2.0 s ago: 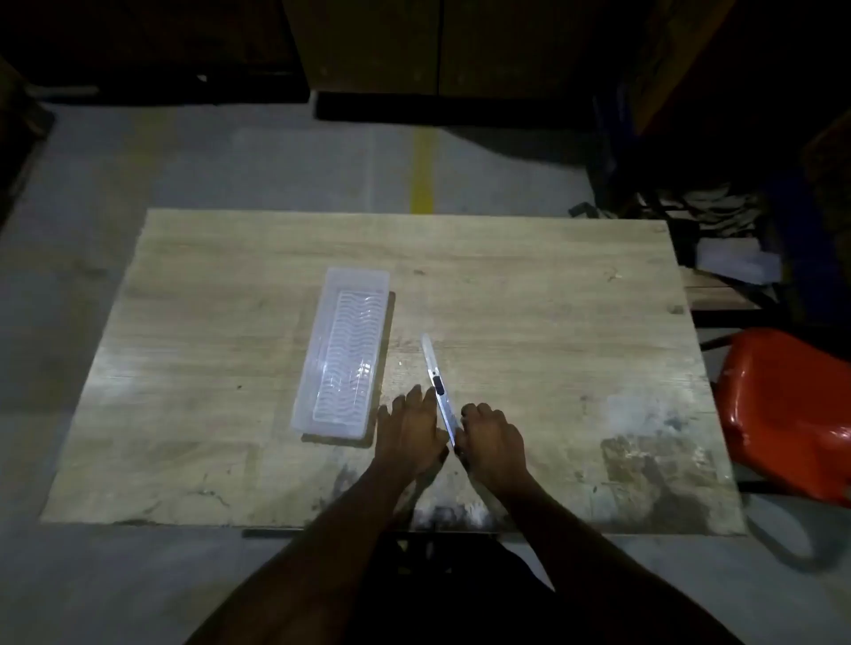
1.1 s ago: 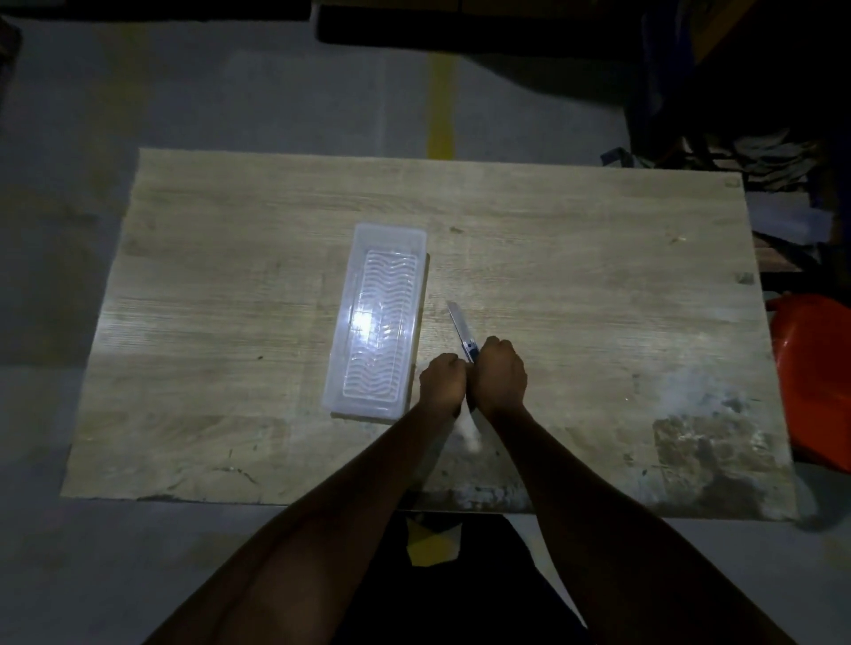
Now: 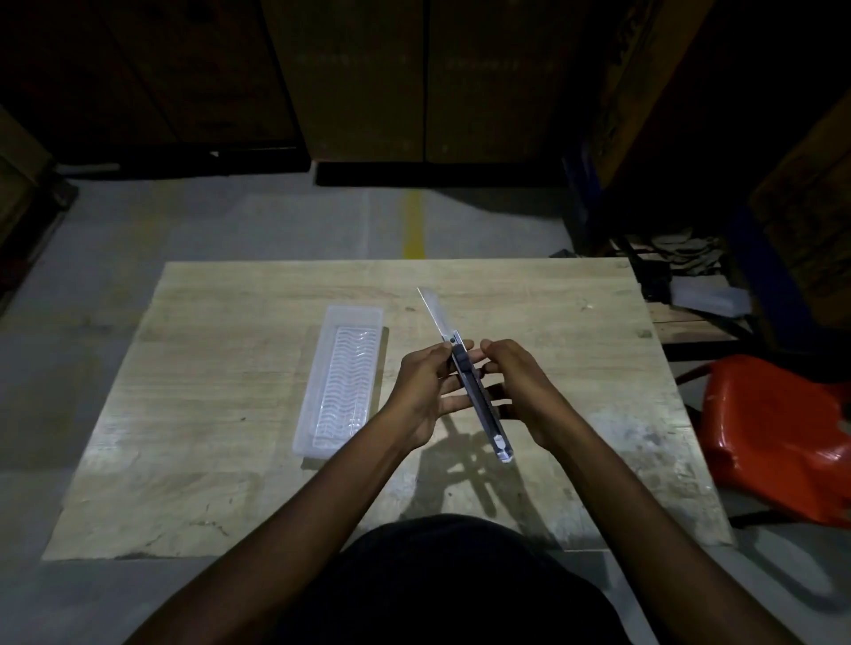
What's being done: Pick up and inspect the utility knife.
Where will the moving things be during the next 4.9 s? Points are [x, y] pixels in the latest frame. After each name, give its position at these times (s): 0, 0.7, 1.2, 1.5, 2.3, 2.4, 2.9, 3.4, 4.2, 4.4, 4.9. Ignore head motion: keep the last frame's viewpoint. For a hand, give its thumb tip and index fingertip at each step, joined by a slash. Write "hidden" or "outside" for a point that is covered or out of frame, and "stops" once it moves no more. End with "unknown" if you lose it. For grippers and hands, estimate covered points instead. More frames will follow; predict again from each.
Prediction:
silver utility knife: [475, 387] [472, 369] [460, 368] [460, 371] [462, 367] [463, 369] [454, 362] [460, 358] [456, 362] [457, 365] [453, 384]
left hand: [453, 346]/[473, 348] [448, 327]/[473, 330] [429, 324]/[455, 326] [426, 322]/[450, 325] [426, 321]/[453, 324] [427, 322]/[453, 325] [424, 314]/[443, 317] [443, 322]/[452, 323] [452, 341]/[455, 331] [451, 357]/[454, 339] [435, 366]/[432, 354]
right hand: [486, 341]/[474, 359] [455, 324]/[439, 357] [455, 354]/[445, 377] [461, 364]/[452, 396] [470, 384]/[484, 421] [471, 386]/[485, 422] [471, 385]/[477, 399] [474, 381]/[474, 392] [474, 390]/[480, 396] [464, 393]/[466, 397] [457, 413]/[456, 415]

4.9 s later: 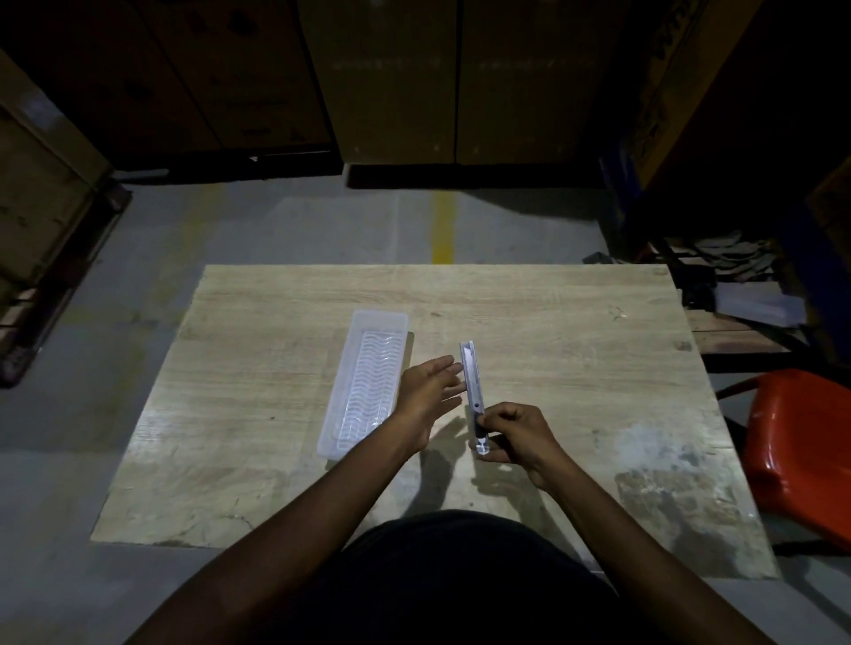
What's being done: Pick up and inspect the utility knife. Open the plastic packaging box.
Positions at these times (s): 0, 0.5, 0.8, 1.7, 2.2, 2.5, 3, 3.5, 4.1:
silver utility knife: [475, 396] [505, 415] [505, 409] [492, 408] [463, 414] stops
clear plastic box with hinged lid: [367, 384] [370, 378] [372, 374] [363, 381] [328, 382] [347, 382] [342, 378] [338, 380] [326, 384]
left hand: [458, 376]/[456, 363] [389, 425]/[379, 391] [390, 424]/[383, 394] [359, 412]/[356, 384] [312, 430]/[323, 416] [336, 430]/[350, 420] [340, 437]/[346, 445] [342, 439]/[347, 442] [324, 438]/[322, 442]
right hand: [480, 424]/[478, 426] [507, 435]/[508, 434] [506, 430]/[508, 433] [487, 427]/[493, 420] [347, 435]/[352, 392] [344, 465]/[360, 406] [334, 459]/[355, 407] [330, 457]/[355, 395] [404, 407]/[398, 370]

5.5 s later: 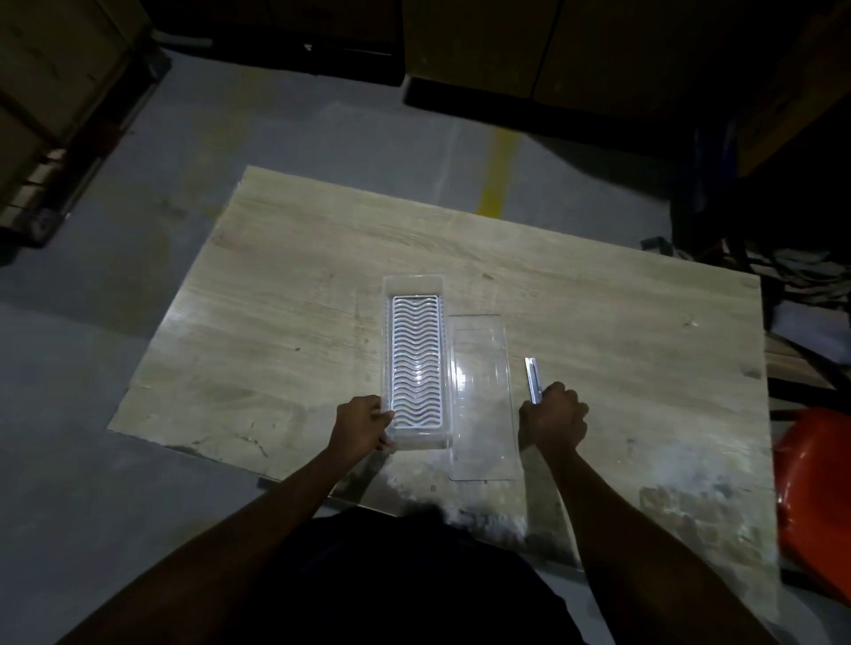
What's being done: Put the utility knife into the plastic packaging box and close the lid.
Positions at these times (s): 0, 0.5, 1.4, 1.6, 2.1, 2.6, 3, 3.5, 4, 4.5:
silver utility knife: [536, 396] [531, 389] [416, 366] [409, 371] stops
left hand: [393, 413]/[388, 424] [390, 403]/[387, 408] [385, 383]/[380, 388] [386, 383]/[381, 389] [386, 382]/[380, 388] [388, 413]/[386, 388] [386, 416]/[379, 387] [387, 416]/[380, 387] [389, 408]/[388, 381] [373, 405]/[387, 384]
right hand: [530, 412]/[545, 405] [525, 396]/[538, 400] [409, 374]/[429, 371] [403, 380]/[424, 377] [403, 388]/[426, 384] [480, 370]/[490, 366] [521, 438]/[535, 443] [506, 453]/[514, 439] [444, 391]/[454, 360] [378, 431]/[393, 390]

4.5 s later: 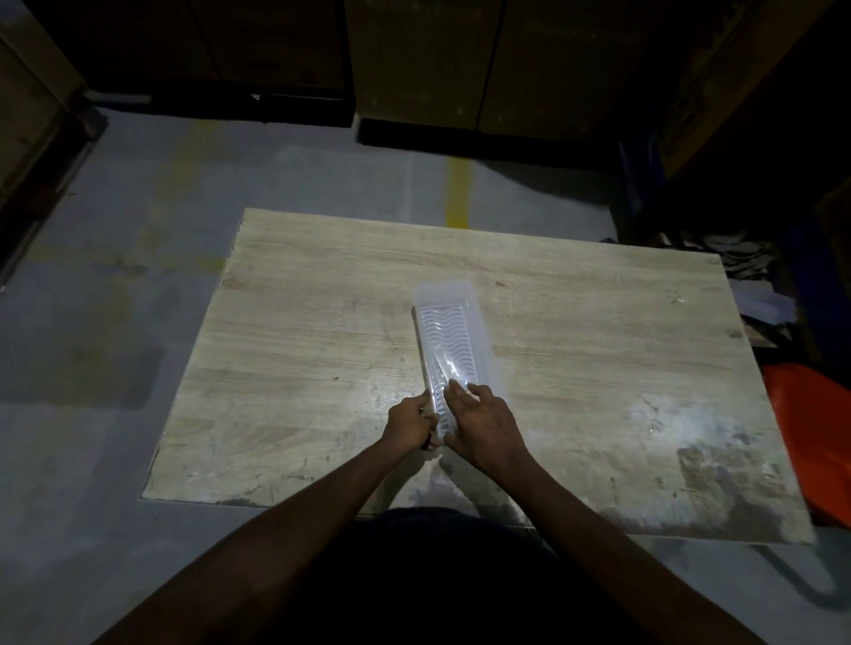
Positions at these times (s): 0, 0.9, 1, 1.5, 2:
left hand: [433, 416]/[439, 394] [443, 443]/[433, 443] [443, 442]/[435, 449] [443, 439]/[438, 446] [437, 438]/[435, 443]
right hand: [448, 439]/[452, 397] [503, 419]/[505, 422] [507, 427]/[512, 433] [502, 428]/[506, 440] [502, 429]/[503, 440]

